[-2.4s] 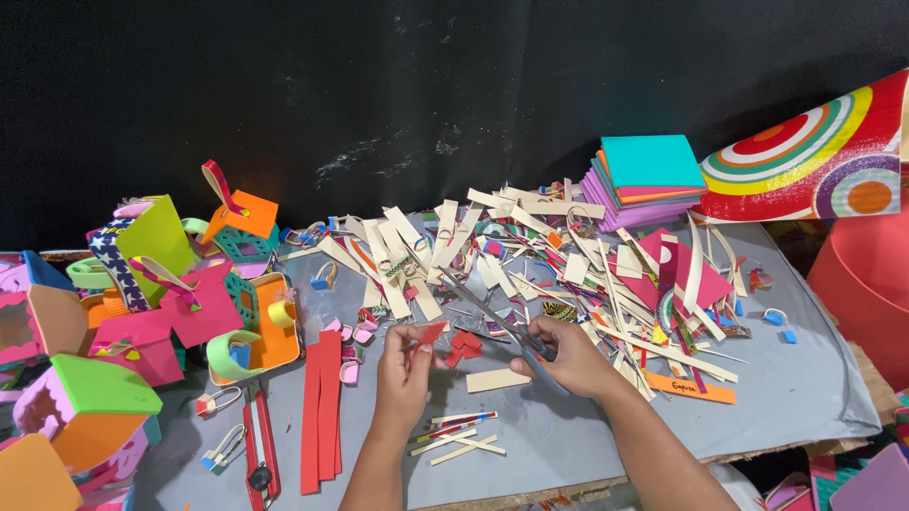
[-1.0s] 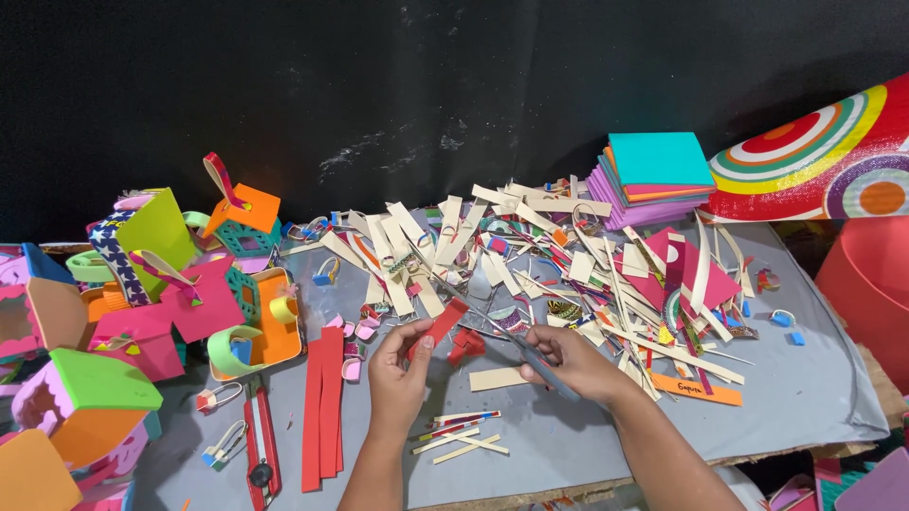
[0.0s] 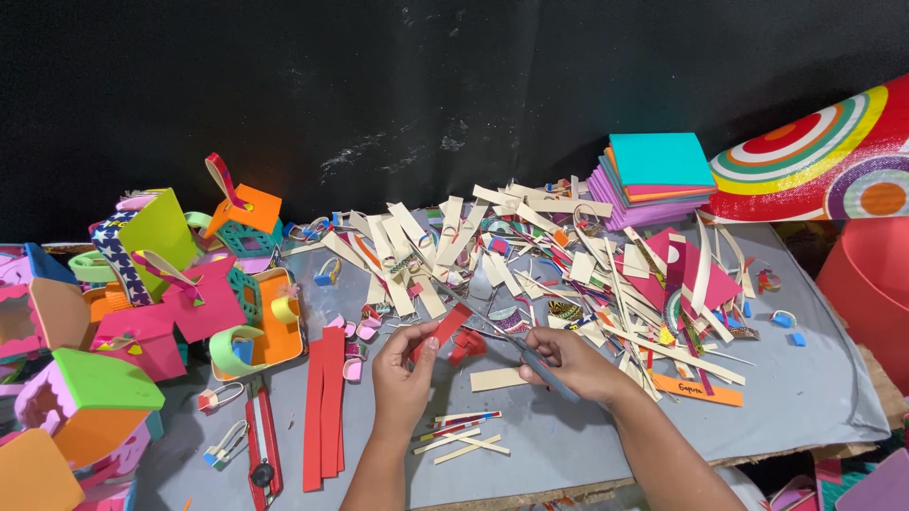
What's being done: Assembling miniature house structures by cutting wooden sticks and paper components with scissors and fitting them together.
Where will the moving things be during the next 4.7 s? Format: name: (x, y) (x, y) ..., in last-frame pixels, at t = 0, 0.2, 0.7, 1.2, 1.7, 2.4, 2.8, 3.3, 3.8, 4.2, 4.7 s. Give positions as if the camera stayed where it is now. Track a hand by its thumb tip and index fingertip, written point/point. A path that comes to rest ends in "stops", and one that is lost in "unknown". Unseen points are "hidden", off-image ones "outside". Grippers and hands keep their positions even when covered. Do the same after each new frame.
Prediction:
grey-handled scissors: (514, 341) (514, 341) (514, 338) (513, 342) (513, 343) (513, 341) (524, 332) (520, 305) (507, 314) (519, 338) (512, 320)
short red foam strip: (447, 328) (448, 327) (446, 323) (443, 324) (445, 327) (447, 325) (446, 325) (420, 313) (431, 314) (434, 324) (455, 355)
left hand: (433, 341)/(435, 324) (434, 340)/(435, 324) (431, 341)/(432, 324) (430, 338)/(430, 323) (433, 340)/(434, 323) (433, 339)/(434, 323) (432, 339)/(433, 321) (433, 350)/(450, 342) (420, 342)/(430, 326) (425, 340)/(432, 318) (462, 362)/(468, 344)
right hand: (517, 372)/(537, 367) (516, 371)/(538, 366) (519, 367)/(534, 365) (516, 374)/(535, 368) (515, 373)/(535, 368) (515, 370)/(537, 368) (522, 356)/(545, 355) (523, 346)/(536, 334) (510, 352)/(525, 339) (529, 369)/(553, 363) (519, 361)/(527, 342)

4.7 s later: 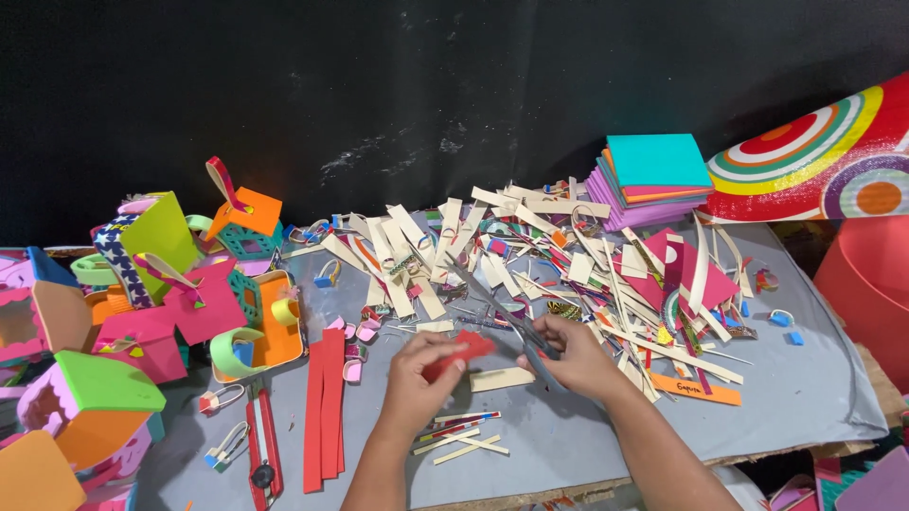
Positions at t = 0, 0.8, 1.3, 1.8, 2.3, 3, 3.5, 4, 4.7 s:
grey-handled scissors: (511, 321) (501, 345) (531, 329) (507, 335) (551, 312) (506, 334) (497, 335) (487, 349) (489, 349)
short red foam strip: (454, 356) (472, 363) (462, 355) (472, 360) (429, 337) (458, 357) (444, 346) (456, 359) (470, 363)
left hand: (461, 363)/(468, 345) (474, 368)/(461, 326) (475, 364)/(438, 307) (486, 370)/(455, 311) (439, 340)/(413, 311) (471, 368)/(461, 349) (426, 335)/(410, 317) (429, 339)/(419, 336) (441, 342)/(434, 338)
right hand: (519, 362)/(526, 343) (506, 380)/(511, 359) (525, 361)/(526, 344) (506, 371)/(520, 349) (528, 327)/(542, 319) (504, 365)/(527, 353) (502, 371)/(526, 357) (496, 388)/(520, 364) (499, 374)/(527, 369)

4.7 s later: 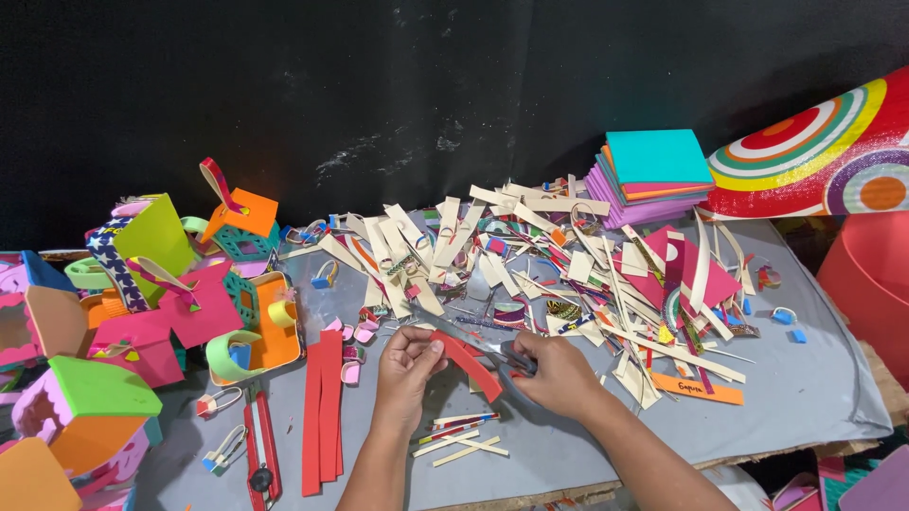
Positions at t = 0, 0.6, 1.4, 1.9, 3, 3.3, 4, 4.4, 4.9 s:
grey-handled scissors: (487, 349) (504, 336) (518, 339) (512, 350) (508, 361) (508, 360) (509, 362) (515, 367) (516, 369)
short red foam strip: (467, 363) (457, 345) (429, 330) (431, 328) (440, 335) (442, 336) (449, 337) (453, 340) (455, 352)
left hand: (438, 342)/(431, 338) (428, 338)/(414, 330) (424, 337)/(430, 330) (427, 336)/(433, 335) (439, 342)/(447, 344) (440, 342)/(447, 346) (444, 344)/(452, 352) (448, 345)/(455, 355) (449, 350)/(458, 357)
right hand: (497, 374)/(525, 369) (502, 371)/(513, 357) (517, 369)/(543, 362) (519, 385)/(546, 375) (513, 392)/(539, 384) (510, 390)/(544, 382) (510, 392)/(551, 380) (514, 394)/(557, 384) (514, 393)/(558, 400)

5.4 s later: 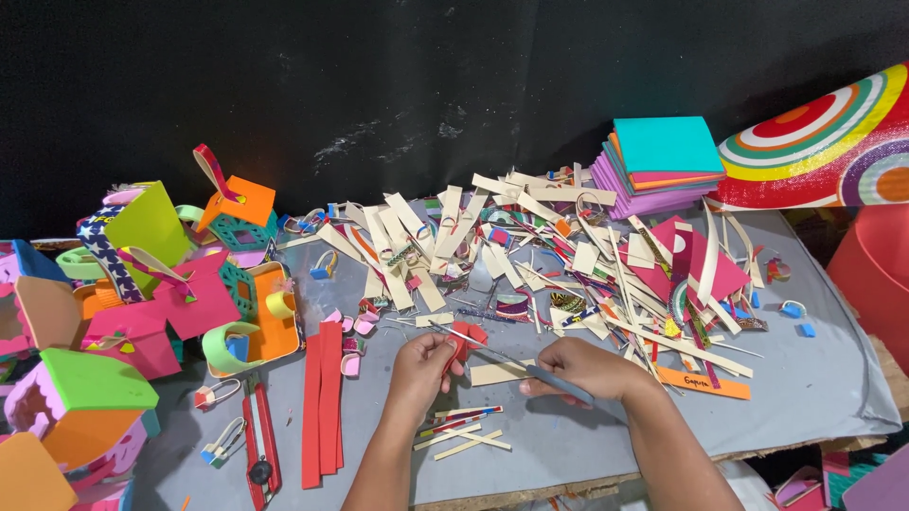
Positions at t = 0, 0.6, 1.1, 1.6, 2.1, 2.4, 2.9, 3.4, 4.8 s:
grey-handled scissors: (517, 363) (511, 345) (506, 350) (505, 351) (504, 351) (515, 361) (514, 363) (514, 362) (506, 360)
short red foam strip: (456, 348) (423, 322) (442, 324) (450, 329) (452, 329) (456, 334) (455, 335) (455, 342) (454, 334)
left hand: (451, 343)/(460, 349) (421, 327)/(429, 328) (437, 336)/(442, 345) (446, 338)/(453, 343) (447, 337)/(456, 343) (451, 341)/(454, 353) (450, 341)/(454, 352) (445, 343)/(449, 354) (442, 339)/(449, 352)
right hand: (517, 387)/(560, 397) (515, 381)/(548, 368) (515, 389)/(544, 372) (513, 389)/(547, 373) (512, 388)/(545, 373) (517, 392)/(556, 377) (515, 396)/(547, 386) (516, 395)/(549, 384) (508, 390)/(550, 378)

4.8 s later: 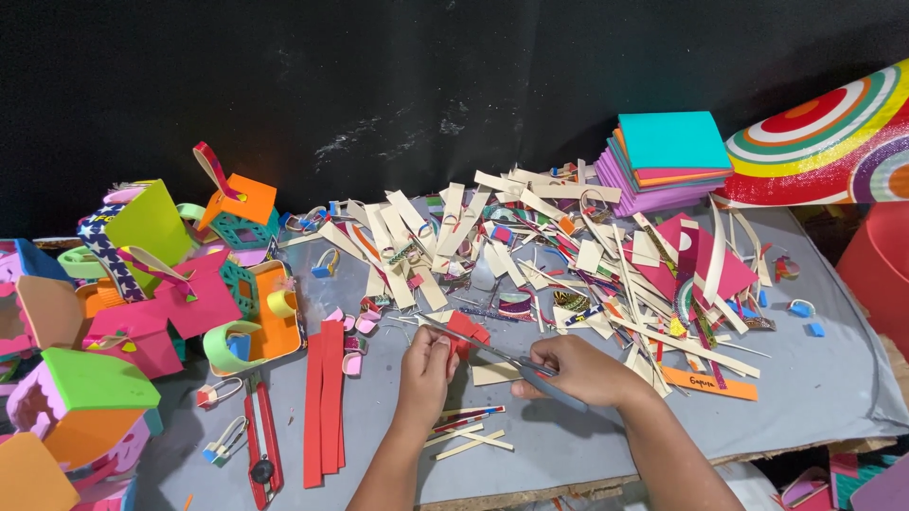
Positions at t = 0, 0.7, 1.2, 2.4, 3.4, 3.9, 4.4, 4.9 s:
short red foam strip: (456, 332) (457, 347) (438, 329) (449, 322) (458, 332) (457, 333) (431, 326) (432, 329)
left hand: (444, 338)/(450, 351) (448, 344)/(450, 354) (433, 334)/(449, 329) (442, 334)/(435, 331) (449, 341)/(441, 339) (450, 341)/(442, 338) (430, 333)/(415, 301) (430, 333)/(415, 305)
right hand: (510, 389)/(553, 377) (513, 390)/(563, 389) (514, 388)/(546, 376) (515, 386)/(545, 378) (514, 386)/(561, 392) (513, 385)/(560, 396) (523, 386)/(553, 382) (524, 392)/(552, 383)

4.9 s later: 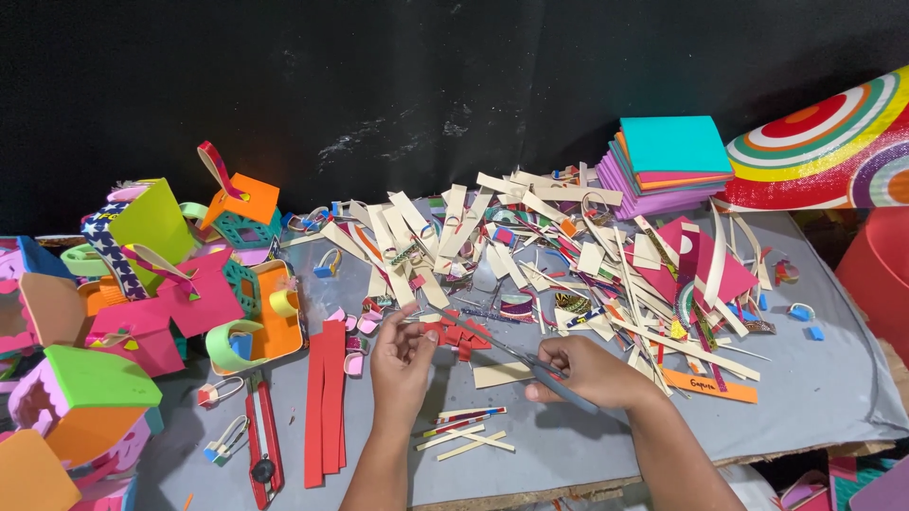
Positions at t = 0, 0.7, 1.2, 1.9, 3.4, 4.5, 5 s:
grey-handled scissors: (523, 359) (522, 360) (517, 358) (515, 360) (529, 360) (516, 355) (503, 333)
short red foam strip: (433, 329) (429, 330) (436, 328) (444, 324) (446, 323) (446, 309) (449, 285)
left hand: (431, 334)/(417, 306) (426, 329)/(421, 316) (434, 333)/(428, 324) (435, 332)/(418, 321) (451, 331)/(433, 321) (444, 312)/(439, 294) (450, 286)/(437, 278)
right hand: (524, 393)/(552, 384) (523, 391)/(550, 383) (520, 390)/(550, 382) (518, 394)/(551, 383) (530, 386)/(576, 376) (510, 389)/(526, 378) (496, 360)/(514, 359)

